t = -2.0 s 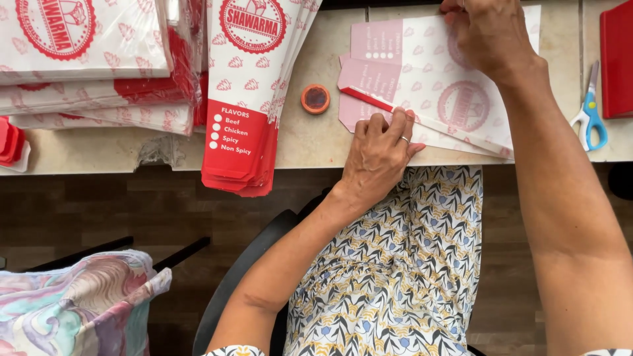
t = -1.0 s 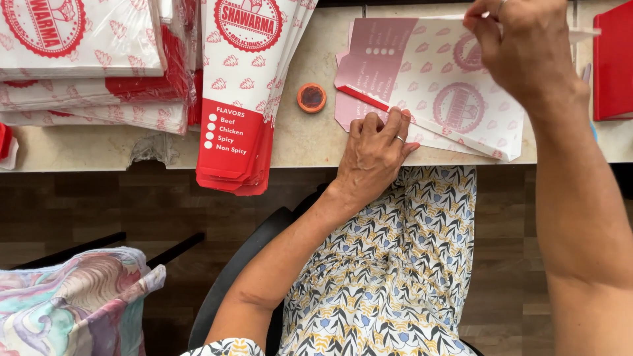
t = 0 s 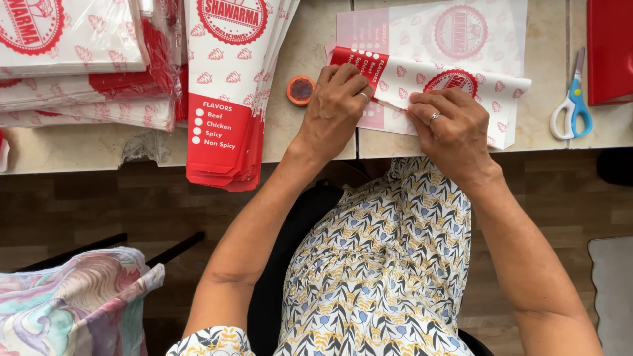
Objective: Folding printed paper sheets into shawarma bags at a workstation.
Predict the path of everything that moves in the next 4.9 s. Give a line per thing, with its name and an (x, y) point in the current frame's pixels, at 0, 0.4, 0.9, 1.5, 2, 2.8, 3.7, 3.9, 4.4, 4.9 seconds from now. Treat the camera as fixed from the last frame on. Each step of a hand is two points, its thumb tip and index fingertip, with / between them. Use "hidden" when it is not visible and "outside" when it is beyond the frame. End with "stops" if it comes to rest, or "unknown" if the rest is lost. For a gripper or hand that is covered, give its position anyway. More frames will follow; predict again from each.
orange tape roll: (301, 90) (301, 90) (301, 90) (301, 90) (301, 90) (301, 90) (301, 90) (301, 90) (292, 96) (388, 62)
printed shawarma bag sheet: (431, 84) (430, 85) (432, 88) (433, 89) (432, 89) (431, 88) (431, 89) (429, 88) (431, 87) (416, 85)
printed shawarma bag sheet: (433, 33) (433, 33) (434, 33) (434, 37) (433, 37) (430, 35) (430, 36) (427, 35) (426, 30) (416, 11)
left hand: (364, 88)/(364, 91) (361, 85)/(363, 95) (366, 86)/(367, 91) (361, 84)/(368, 95) (376, 96)/(397, 98) (360, 95)/(367, 94) (365, 108)/(374, 111) (425, 154)/(418, 104) (423, 163)/(411, 101) (418, 163)/(418, 108)
right hand: (408, 103)/(411, 110) (411, 110)/(412, 109) (468, 130)/(470, 134) (466, 132)/(471, 135) (471, 129)/(451, 127) (466, 128)/(456, 125) (460, 134)/(449, 125) (436, 143)/(441, 125) (301, 89)/(297, 97) (380, 72)/(379, 54)

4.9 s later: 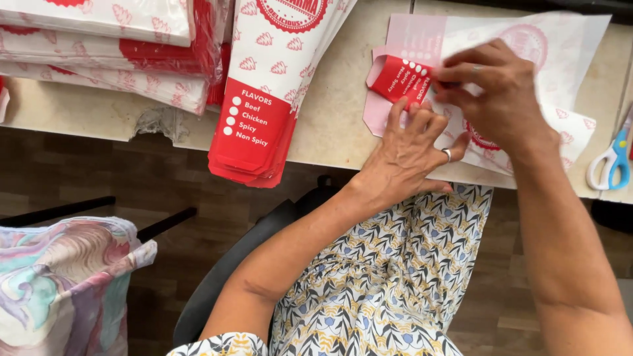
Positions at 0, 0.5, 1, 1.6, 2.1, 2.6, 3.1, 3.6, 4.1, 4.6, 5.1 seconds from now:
orange tape roll: (442, 82) (532, 108) (384, 68) (479, 93) (553, 116) (605, 132) (607, 128) (606, 128) (604, 128) (607, 132) (609, 133)
printed shawarma bag sheet: (465, 111) (474, 113) (489, 119) (471, 118) (479, 121) (481, 121) (359, 87) (423, 73) (451, 138) (451, 128) (449, 108)
printed shawarma bag sheet: (485, 35) (495, 56) (501, 57) (479, 50) (502, 65) (495, 71) (478, 77) (461, 83) (443, 89) (446, 81) (467, 149)
left hand: (450, 191)/(464, 136) (448, 193)/(466, 139) (451, 189)/(465, 142) (450, 194)/(471, 142) (459, 202)/(469, 142) (443, 122)/(495, 137) (243, 34)/(249, 4) (376, 63)/(444, 48) (413, 161)/(410, 151) (422, 151)/(411, 122) (413, 135)/(438, 87)
right hand: (430, 91)/(435, 72) (519, 110)/(529, 96) (381, 68)/(375, 60) (469, 99)/(472, 85) (540, 112)/(554, 98) (585, 137)/(623, 109) (588, 132)/(620, 110) (582, 129)/(610, 112) (584, 132)/(608, 116) (587, 134)/(612, 118) (587, 136)/(612, 121)

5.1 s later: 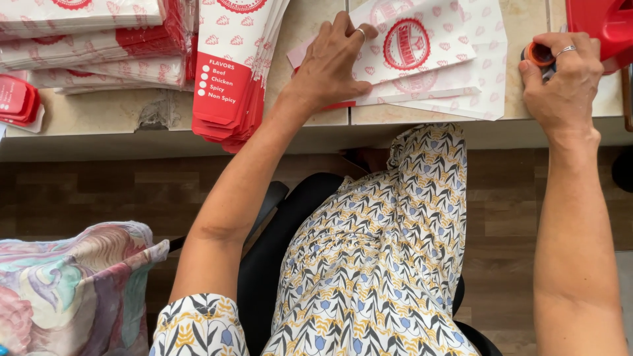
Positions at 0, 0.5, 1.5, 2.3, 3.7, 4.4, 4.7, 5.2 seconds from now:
printed shawarma bag sheet: (386, 53) (249, 22) (231, 44) stops
printed shawarma bag sheet: (410, 87) (410, 87) (395, 54) (418, 61) (416, 57) (415, 56) (416, 53) (416, 48)
left hand: (363, 85)/(372, 37) (261, 36)/outside (337, 100)/(330, 94) (362, 101)/(356, 80) (362, 96)/(354, 83) (348, 79)/(345, 76) (350, 78)/(349, 73) (361, 6)/outside
right hand: (526, 63)/(539, 42) (528, 62)/(541, 39) (436, 96)/(439, 82) (474, 115)/(475, 97) (407, 105)/(411, 83) (406, 89)/(405, 84) (402, 94)/(391, 86) (384, 101)/(386, 86)

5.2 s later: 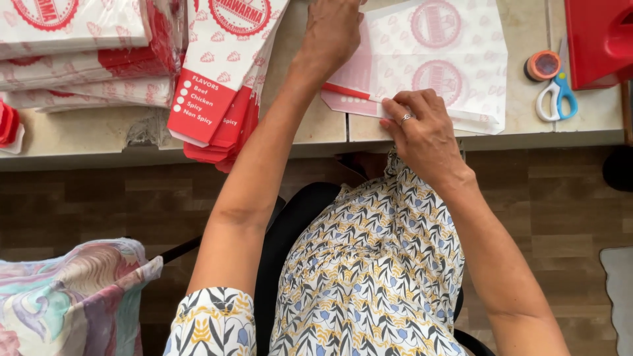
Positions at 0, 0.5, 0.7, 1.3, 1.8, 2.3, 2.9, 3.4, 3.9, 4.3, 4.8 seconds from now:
printed shawarma bag sheet: (415, 61) (419, 60) (420, 66) (422, 77) stops
right hand: (383, 118)/(386, 103) (385, 115)/(386, 101) (387, 114)/(387, 101) (421, 99)/(424, 101) (442, 102)/(452, 98) (447, 102)/(446, 107) (452, 107)/(452, 107) (460, 107)/(460, 107) (459, 108)/(463, 109) (460, 115)/(462, 111) (458, 127)/(463, 112)

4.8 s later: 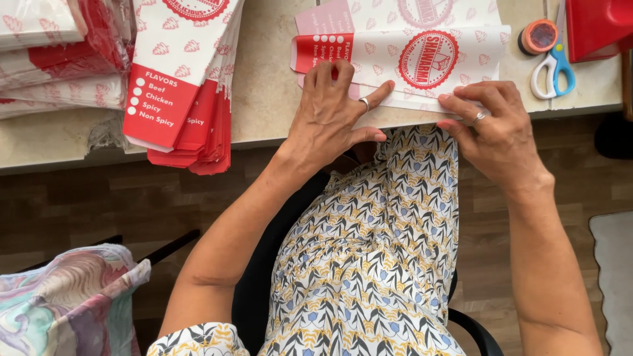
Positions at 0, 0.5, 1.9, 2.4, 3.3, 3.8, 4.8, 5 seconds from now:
orange tape roll: (538, 37) (506, 3) (313, 35) (332, 33) (489, 97) (342, 35) (528, 10) (528, 10)
printed shawarma bag sheet: (403, 60) (400, 60) (388, 71) (403, 63) (395, 60) (388, 64) (394, 63) (394, 62)
right hand: (444, 112)/(449, 97) (498, 24)/outside (321, 47)/(306, 28) (337, 38)/(328, 21) (482, 105)/(479, 84) (345, 52)/(334, 28) (510, 44)/(509, 10) (456, 92)/(458, 92)

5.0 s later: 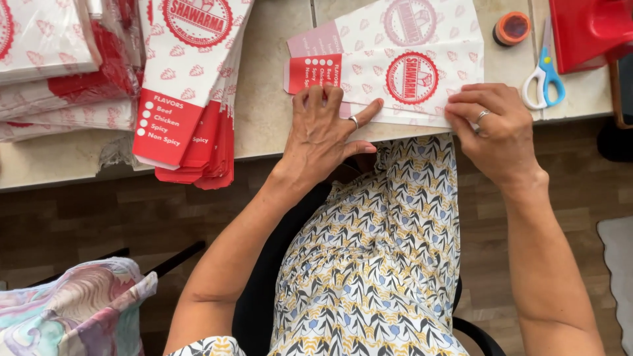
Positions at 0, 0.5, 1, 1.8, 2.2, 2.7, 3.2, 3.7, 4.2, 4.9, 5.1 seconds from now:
orange tape roll: (511, 29) (511, 29) (507, 28) (460, 48) (345, 58) (307, 41) (508, 27) (517, 18) stops
printed shawarma bag sheet: (387, 79) (387, 80) (385, 78) (384, 79) (379, 80) (382, 84) (381, 108) (188, 41) (185, 63) (210, 70) (210, 70)
printed shawarma bag sheet: (385, 27) (385, 27) (385, 27) (385, 27) (385, 27) (385, 27) (385, 27) (385, 27) (385, 27) (395, 68) (394, 66)
left hand: (379, 152)/(378, 101) (377, 145)/(376, 99) (389, 145)/(395, 101) (390, 144)/(390, 103) (390, 147)/(391, 107) (391, 145)/(393, 104) (379, 132)/(393, 119) (150, 22)/(145, 19) (190, 39)/(150, 27) (340, 121)/(340, 100) (340, 119)/(339, 100)
right hand: (447, 105)/(449, 106) (447, 106)/(451, 111) (492, 49)/(501, 38) (453, 59)/(456, 38) (347, 73)/(340, 55) (308, 55)/(304, 38) (508, 33)/(504, 23) (507, 43)/(524, 8) (430, 137)/(432, 113) (459, 123)/(457, 113) (460, 120)/(459, 114)

